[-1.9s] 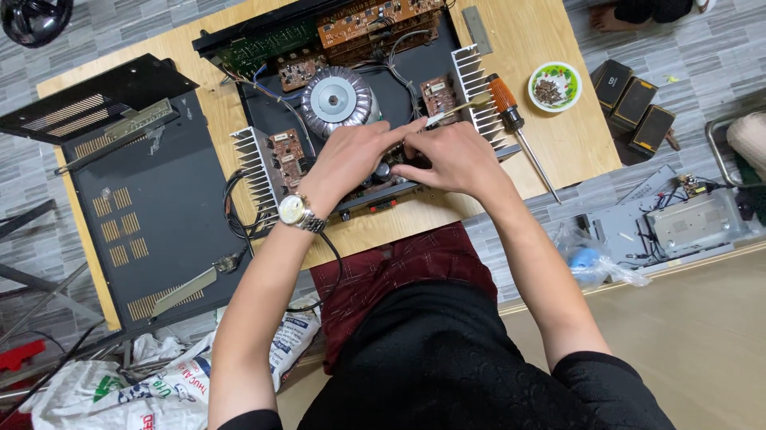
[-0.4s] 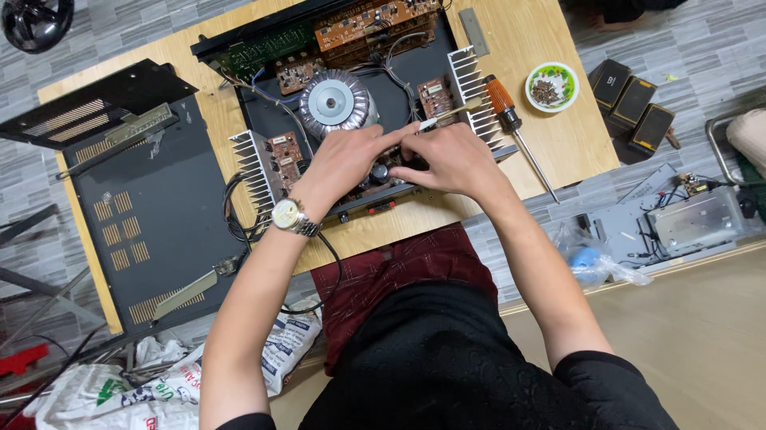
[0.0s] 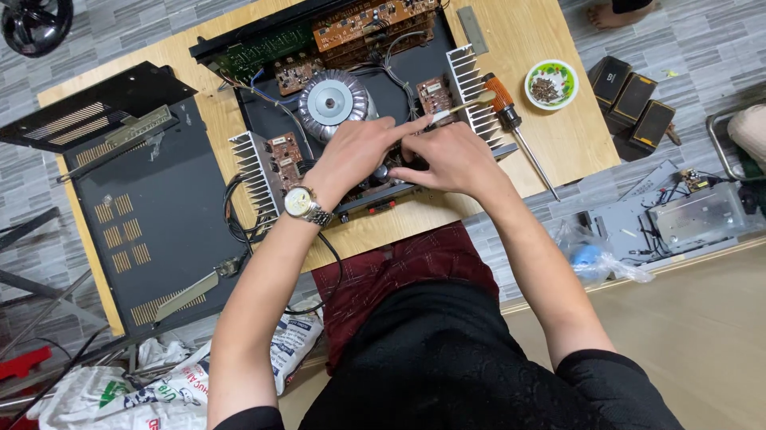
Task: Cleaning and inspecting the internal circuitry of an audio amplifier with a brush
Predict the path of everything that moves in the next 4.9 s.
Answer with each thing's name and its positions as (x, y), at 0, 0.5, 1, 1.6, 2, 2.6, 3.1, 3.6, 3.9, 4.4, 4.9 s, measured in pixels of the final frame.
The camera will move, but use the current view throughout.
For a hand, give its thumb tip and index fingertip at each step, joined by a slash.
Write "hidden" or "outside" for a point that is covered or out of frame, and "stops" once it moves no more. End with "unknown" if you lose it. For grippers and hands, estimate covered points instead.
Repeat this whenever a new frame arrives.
small brush with white and yellow handle: (456, 110) (420, 129) (405, 122) (516, 173) (552, 129) (502, 124) (507, 126) (486, 100) (516, 129) (504, 123) (502, 113)
left hand: (394, 139)/(421, 125) (362, 154)/(395, 139) (366, 149)/(372, 141) (459, 212)/(470, 195) (400, 157)/(391, 151) (397, 158)/(386, 152) stops
right hand: (397, 172)/(415, 161) (396, 163)/(417, 163) (410, 195)/(412, 174) (504, 182)/(481, 177) (570, 159)/(574, 180) (526, 152)/(507, 121) (534, 154)/(511, 133) (512, 119)/(488, 100) (543, 157)/(523, 134) (533, 150)/(514, 127) (529, 141)/(509, 120)

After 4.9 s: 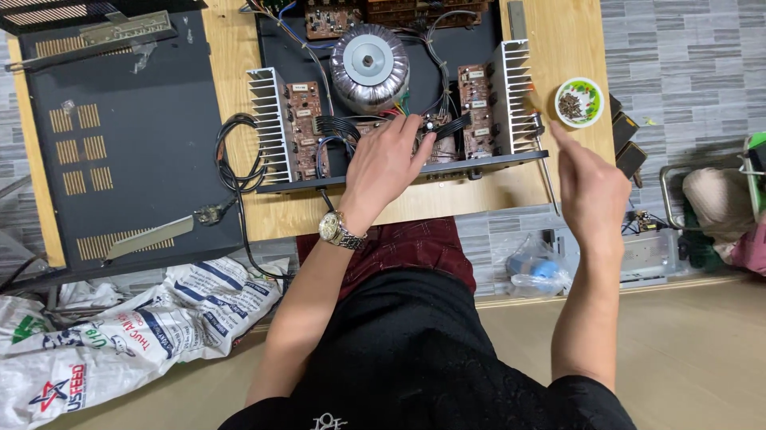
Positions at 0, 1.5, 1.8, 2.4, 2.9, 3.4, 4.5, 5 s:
small brush with white and yellow handle: (548, 118) (541, 125) (545, 125) (564, 128) (591, 149) (538, 153) (544, 141) (560, 137)
right hand: (567, 152)/(553, 127) (552, 161)/(542, 135) (560, 160)/(547, 133) (574, 161)/(566, 133) (592, 178)/(596, 153) (546, 174)/(546, 160) (552, 167)/(548, 145) (575, 168)/(567, 145)

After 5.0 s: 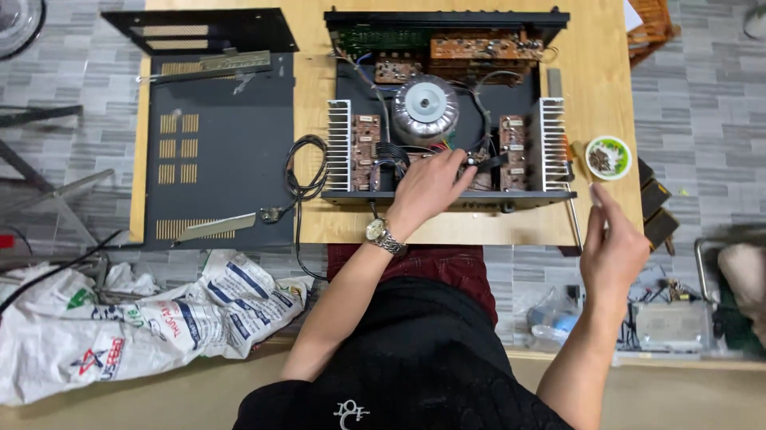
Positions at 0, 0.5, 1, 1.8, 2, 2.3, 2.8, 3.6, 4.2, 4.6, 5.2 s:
small brush with white and yellow handle: (590, 179) (580, 182) (585, 181) (594, 184) (578, 187) (574, 178) (586, 174) (589, 169) (582, 171) (594, 167) (581, 169)
right hand: (602, 207)/(596, 187) (589, 201)/(585, 184) (596, 204)/(594, 185) (608, 202)/(603, 192) (594, 208)/(587, 195) (588, 197)/(583, 188) (599, 196)/(595, 188) (602, 188)/(598, 180) (592, 189)/(588, 184) (606, 189)/(599, 183) (594, 188)/(592, 182)

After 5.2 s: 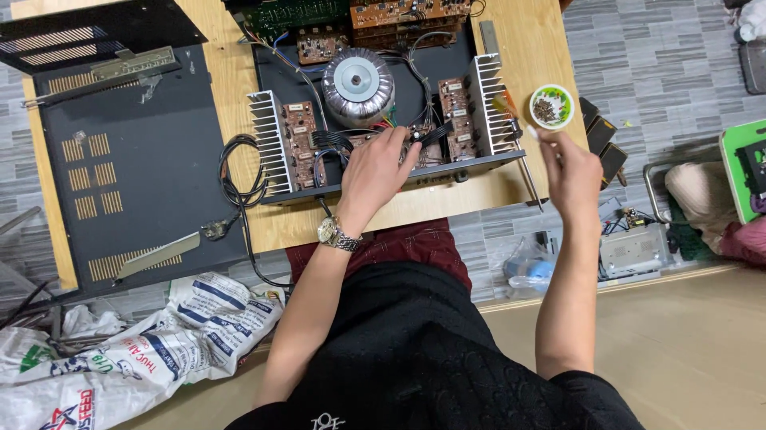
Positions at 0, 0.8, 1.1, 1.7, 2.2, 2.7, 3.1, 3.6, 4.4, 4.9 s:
small brush with white and yellow handle: (525, 127) (522, 124) (558, 120) (528, 117) (548, 137) (542, 127) (534, 122) (533, 111) (555, 115) (534, 125)
right hand: (541, 144)/(538, 139) (541, 132)/(547, 140) (579, 133)/(576, 144) (555, 119)/(550, 147) (571, 144)/(571, 172) (572, 127)/(572, 155) (556, 119)/(561, 146) (575, 107)/(558, 138) (592, 121)/(581, 148) (574, 120)/(571, 154)

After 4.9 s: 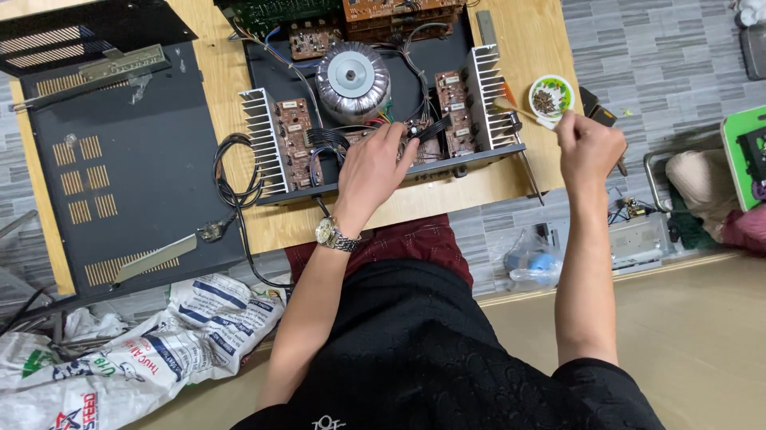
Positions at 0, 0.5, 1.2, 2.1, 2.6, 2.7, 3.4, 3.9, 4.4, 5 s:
small brush with white and yellow handle: (534, 117) (530, 116) (523, 117) (517, 124) (525, 124) (537, 125) (527, 128) (539, 130) (549, 137) (573, 124)
right hand: (574, 111)/(571, 147) (566, 112)/(571, 144) (561, 106)/(558, 139) (555, 115)/(558, 148) (562, 120)/(561, 150) (573, 122)/(572, 153) (566, 118)/(570, 154) (573, 126)/(576, 156) (589, 133)/(591, 162) (606, 124)/(596, 151)

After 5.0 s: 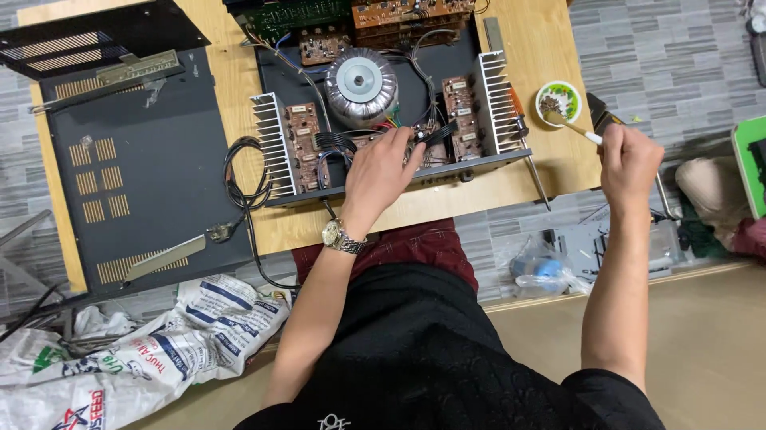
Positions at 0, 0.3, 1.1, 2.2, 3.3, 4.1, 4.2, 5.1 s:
small brush with white and yellow handle: (580, 130) (544, 140) (555, 136) (557, 120) (535, 125) (545, 107) (535, 112) (556, 103)
right hand: (614, 130)/(603, 157) (571, 134)/(576, 155) (590, 121)/(600, 149) (593, 113)/(595, 139) (569, 112)/(572, 139) (586, 98)/(581, 132) (571, 98)/(572, 125) (590, 98)/(582, 135)

